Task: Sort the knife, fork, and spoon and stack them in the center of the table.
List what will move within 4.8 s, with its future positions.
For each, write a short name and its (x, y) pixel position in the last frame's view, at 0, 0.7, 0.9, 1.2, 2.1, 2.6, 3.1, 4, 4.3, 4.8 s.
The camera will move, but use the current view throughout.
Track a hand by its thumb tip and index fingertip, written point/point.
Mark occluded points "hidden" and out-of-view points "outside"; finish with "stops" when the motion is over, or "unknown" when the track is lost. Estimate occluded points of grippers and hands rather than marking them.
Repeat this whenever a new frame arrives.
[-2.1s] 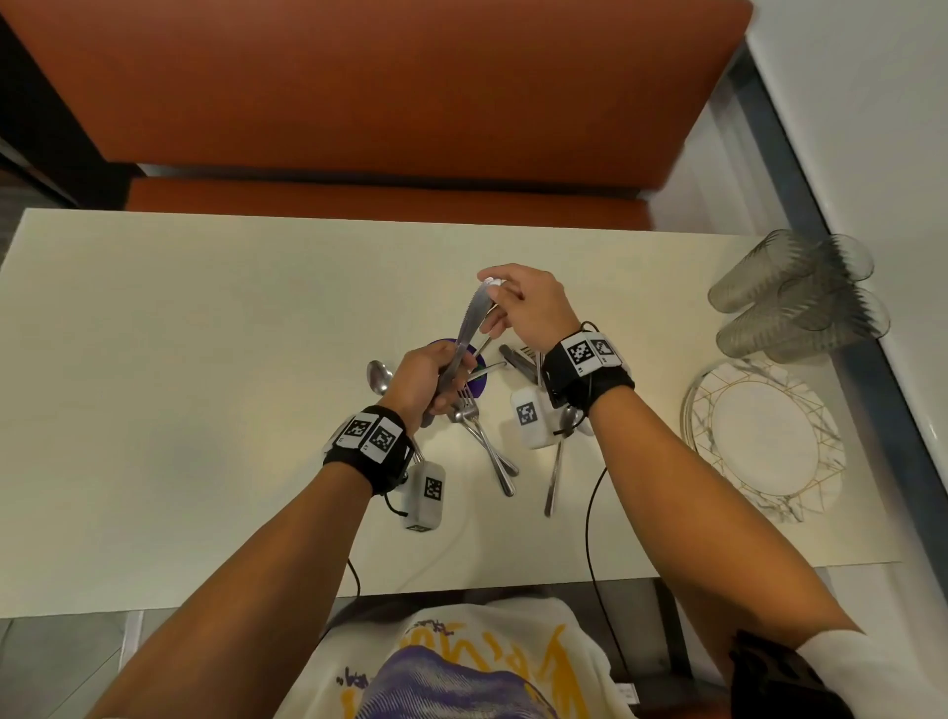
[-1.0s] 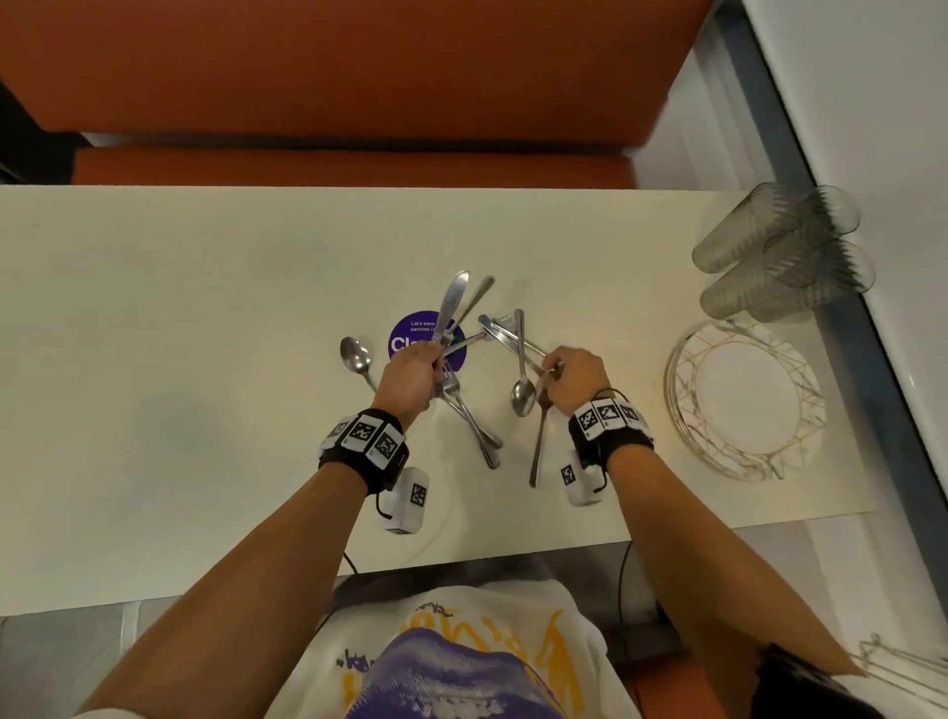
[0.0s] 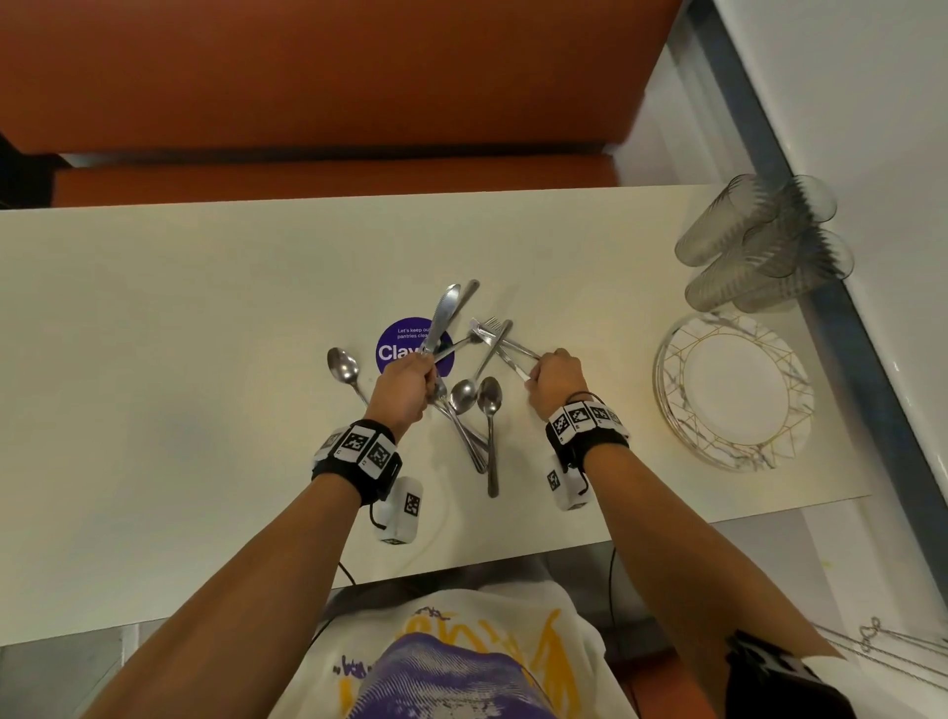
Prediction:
bunch of table knives: (437, 329) (436, 282) (452, 273) (474, 294) (453, 283) (387, 228) (392, 248) (404, 271) stops
table knife: (517, 369) (528, 353) (512, 324) (485, 307) hidden hidden hidden hidden hidden hidden
left hand: (428, 359)/(431, 381) (426, 309)/(445, 326) (439, 300)/(456, 317) (469, 305)/(487, 326) (452, 313)/(464, 332) (381, 285)/(386, 280) (382, 298)/(388, 297) (390, 315)/(391, 315) (388, 319)/(389, 316) (385, 311)/(384, 301)
right hand: (530, 377)/(538, 370) (533, 334)/(530, 331) (518, 274)/(512, 288) (497, 251)/(510, 253) (496, 241)/(486, 242) (447, 249)/(444, 251) (453, 286)/(453, 292) (457, 322)/(457, 317) (458, 319)/(457, 314) (457, 317)/(456, 307)

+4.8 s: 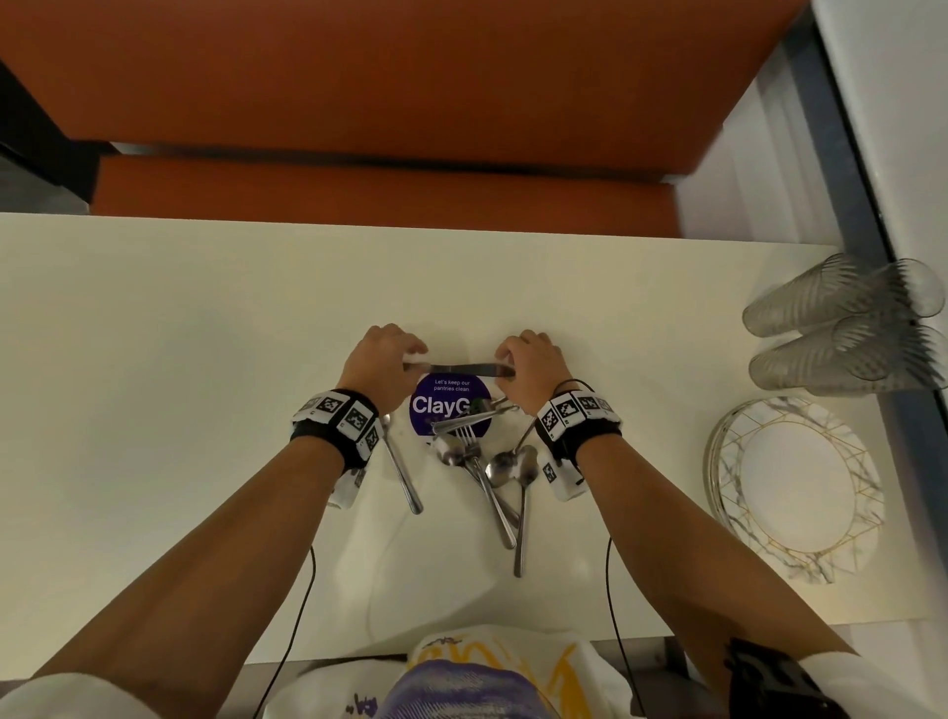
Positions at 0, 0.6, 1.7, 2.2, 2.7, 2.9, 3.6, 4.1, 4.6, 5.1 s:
bunch of table knives: (456, 369) (436, 373) stops
metal spoon: (398, 463) (398, 463) (385, 439) (368, 445) (387, 450) (414, 457) (455, 458) (473, 450) (493, 434) (517, 460)
metal spoon: (478, 482) hidden (477, 460) (458, 456) (430, 419) (430, 419) hidden hidden hidden hidden
metal spoon: (523, 507) (523, 507) (523, 507) (523, 507) (523, 507) (523, 507) (523, 507) (539, 493) (578, 457) (527, 443)
left hand: (424, 363)/(423, 351) (330, 408)/(337, 398) (385, 428)/(405, 433) (369, 439)/(391, 438) (395, 428)/(414, 430) (415, 430)/(433, 438) (450, 446)/(468, 452) (460, 440)/(478, 448) (480, 426)/(497, 435) (501, 431)/(523, 435)
right hand: (499, 374)/(499, 361) (381, 403)/(380, 388) (457, 439)/(458, 440) (454, 457)/(451, 457) (442, 406)/(451, 403) (444, 402)/(453, 402) (544, 444)/(548, 432) (573, 441)/(571, 436) (612, 402)/(611, 393) (540, 390)/(547, 374)

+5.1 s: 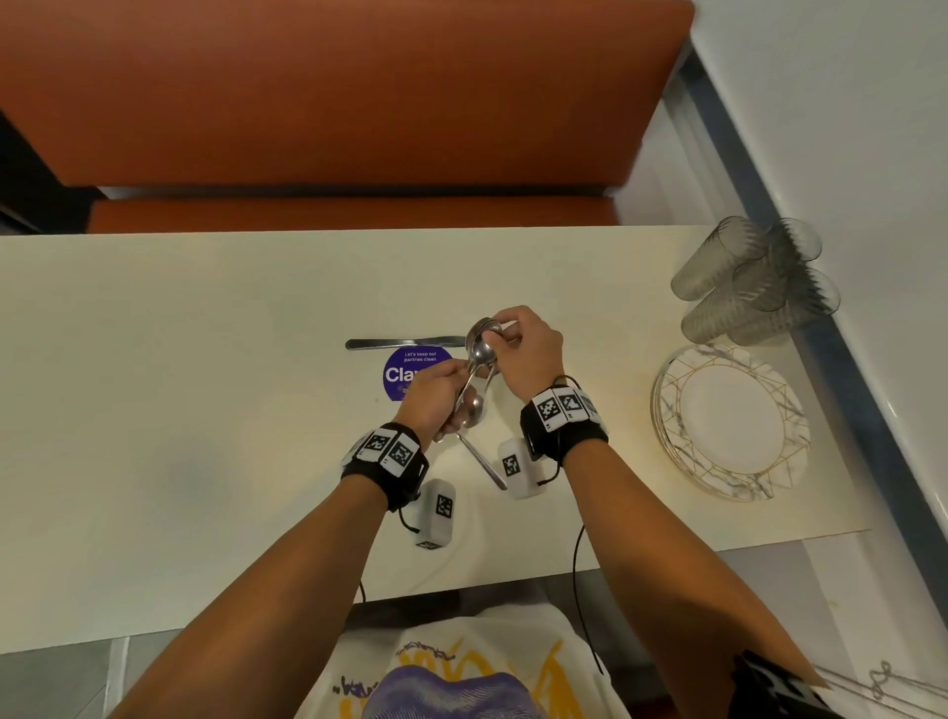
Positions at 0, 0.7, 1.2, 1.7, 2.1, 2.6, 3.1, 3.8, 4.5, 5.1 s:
metal spoon: (470, 374) (453, 348) (428, 352) (427, 335) (450, 344) (442, 359) (385, 341) (422, 353) (431, 355) (432, 356)
metal spoon: (476, 405) (476, 405) (485, 396) (482, 334) (454, 355) hidden hidden hidden hidden hidden
metal fork: (474, 354) (474, 354) (474, 354) (474, 354) (469, 355) (463, 355) (457, 356) (469, 387) stops
left hand: (461, 373)/(481, 376) (445, 369)/(462, 378) (421, 375)/(433, 380) (422, 355)/(438, 364) (445, 357)/(462, 368) (436, 360)/(459, 374) (383, 361)/(396, 372) (412, 363)/(419, 384) (407, 369)/(412, 361) (407, 377)/(411, 365)
right hand: (492, 335)/(496, 322) (494, 327)/(488, 333) (485, 395)/(481, 392) (480, 325)/(485, 334) (456, 340)/(471, 320) (463, 321)/(459, 315) (453, 362)/(447, 353) (453, 333)/(456, 334) (480, 353)/(478, 356) (505, 365)/(495, 364)

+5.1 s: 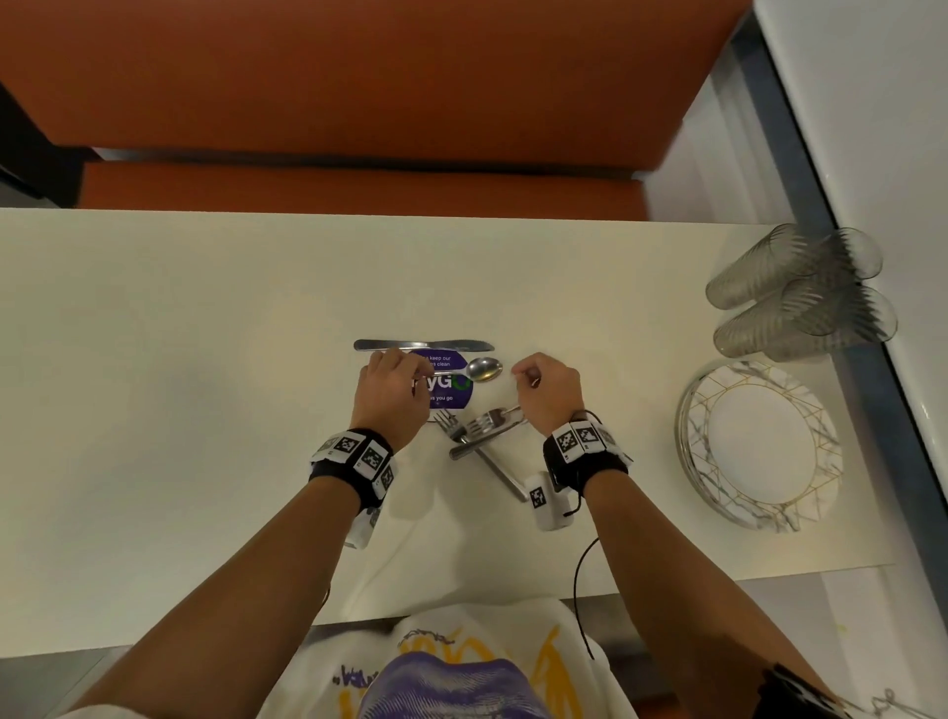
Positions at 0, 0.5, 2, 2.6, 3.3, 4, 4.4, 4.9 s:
metal fork: (483, 455) (483, 455) (393, 385) (430, 375) (458, 386) (457, 403) (474, 387) (490, 387)
metal fork: (501, 417) (509, 426) (452, 459) (435, 424) hidden hidden hidden hidden
metal fork: (495, 431) (495, 431) (495, 431) hidden hidden (515, 492) (480, 480) hidden
left hand: (419, 386)/(424, 372) (436, 409)/(448, 405) (388, 408)/(406, 418) (421, 396)/(443, 402) (449, 401)/(472, 419) (448, 421)/(461, 440) (475, 401)/(491, 420) (487, 394)/(502, 422)
right hand: (525, 377)/(514, 375) (512, 422)/(504, 413) (466, 449)/(469, 432) (462, 368)/(462, 368) (478, 372)/(474, 379) (540, 434)/(543, 425) (506, 386)/(515, 380) (512, 373)/(513, 354)

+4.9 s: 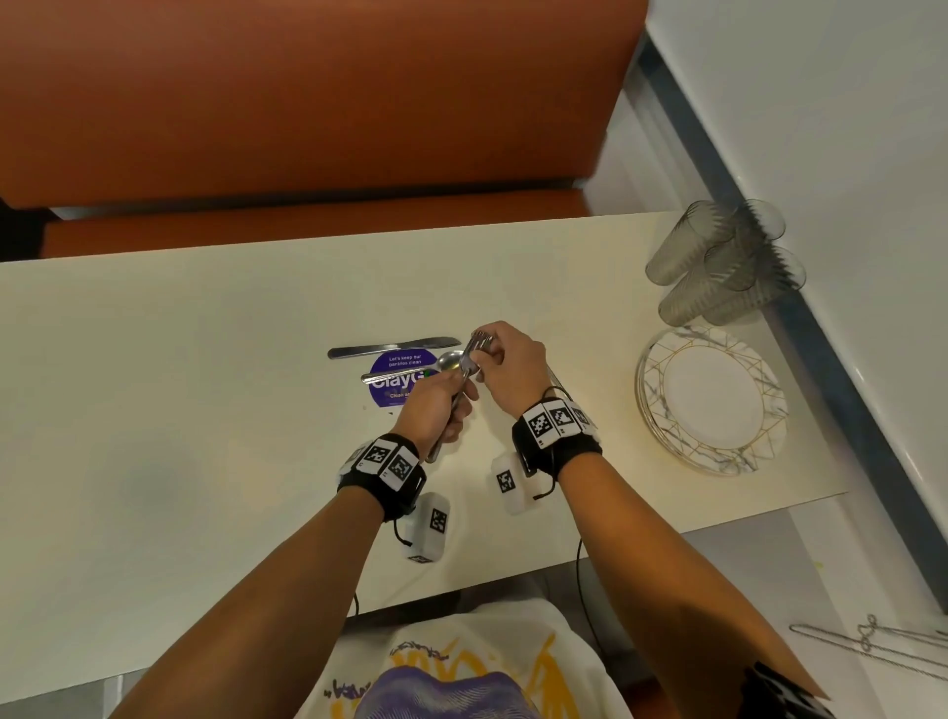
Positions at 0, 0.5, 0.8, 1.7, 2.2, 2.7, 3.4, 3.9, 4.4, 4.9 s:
metal fork: (461, 377) (480, 373) (479, 366) (525, 326) (507, 328) (513, 350) (442, 370) (414, 375) (416, 392) (420, 394)
metal fork: (553, 385) (553, 385) (553, 385) (560, 351) (578, 332) hidden hidden hidden hidden hidden
left hand: (456, 375)/(472, 398) (476, 383)/(484, 398) (473, 375)/(479, 398) (540, 350)/(530, 344) (535, 342)/(511, 355) (516, 324)/(521, 358) (435, 361)/(443, 386) (407, 381)/(404, 392) (395, 397)/(401, 392) (398, 397)/(402, 390)
right hand: (476, 354)/(475, 336) (493, 345)/(498, 341) (551, 336)/(544, 335) (536, 372)/(545, 378) (590, 321)/(578, 318) (543, 304)/(531, 304) (468, 320)/(465, 317) (447, 345)/(448, 350) (453, 377)/(449, 385) (453, 392)/(458, 381)

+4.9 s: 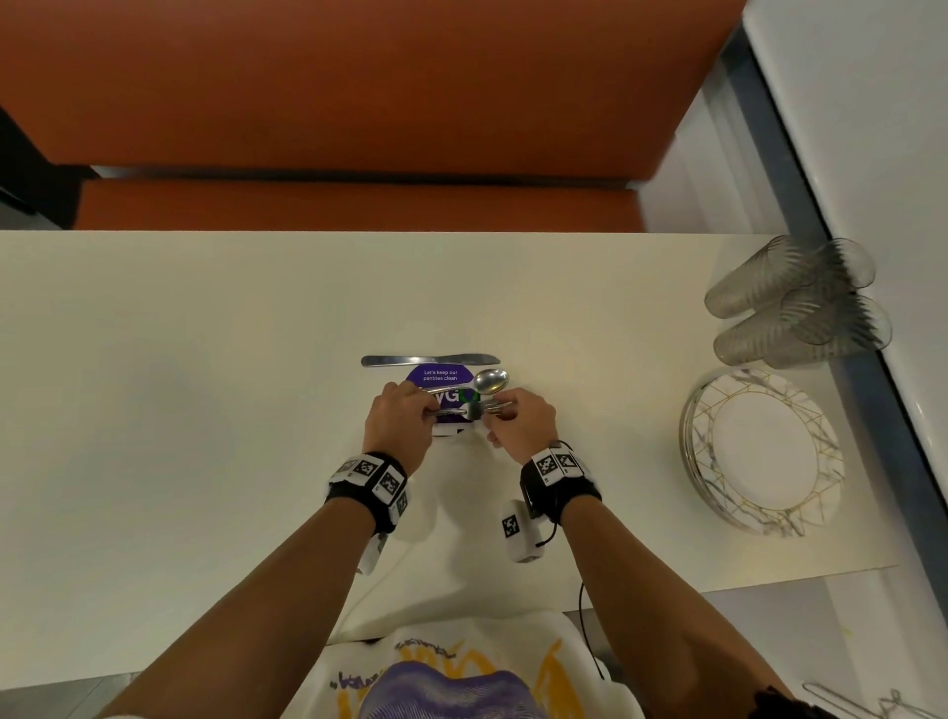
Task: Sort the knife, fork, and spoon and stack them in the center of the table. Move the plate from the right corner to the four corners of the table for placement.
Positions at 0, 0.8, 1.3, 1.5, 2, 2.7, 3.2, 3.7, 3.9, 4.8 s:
metal fork: (452, 412) (460, 414) (433, 415) (433, 415) (433, 415) (433, 415) (433, 415) (433, 415) (433, 415) hidden
white gold-patterned plate: (764, 451) (764, 451) (764, 451) (764, 451) (758, 448) (584, 374) (530, 312) (582, 319) (579, 318) (609, 288)
white gold-patterned plate: hidden hidden hidden hidden hidden hidden (428, 322) (391, 308) (401, 312) (473, 344)
left hand: (430, 415)/(435, 408) (453, 411)/(452, 399) (643, 392)/(644, 386) (700, 407)/(677, 384) (710, 437)/(677, 411) (510, 349)/(507, 356) (394, 322)/(364, 310) (329, 323)/(287, 315) (341, 324)/(295, 316) (407, 345)/(375, 329)
right hand: (488, 417)/(494, 405) (517, 421)/(520, 412) (752, 424)/(740, 414) (816, 431)/(803, 418) (805, 441)/(825, 429) (646, 368)/(662, 368) (618, 293)/(610, 294) (637, 329)/(637, 330) (635, 328)/(643, 335) (567, 297)/(575, 288)

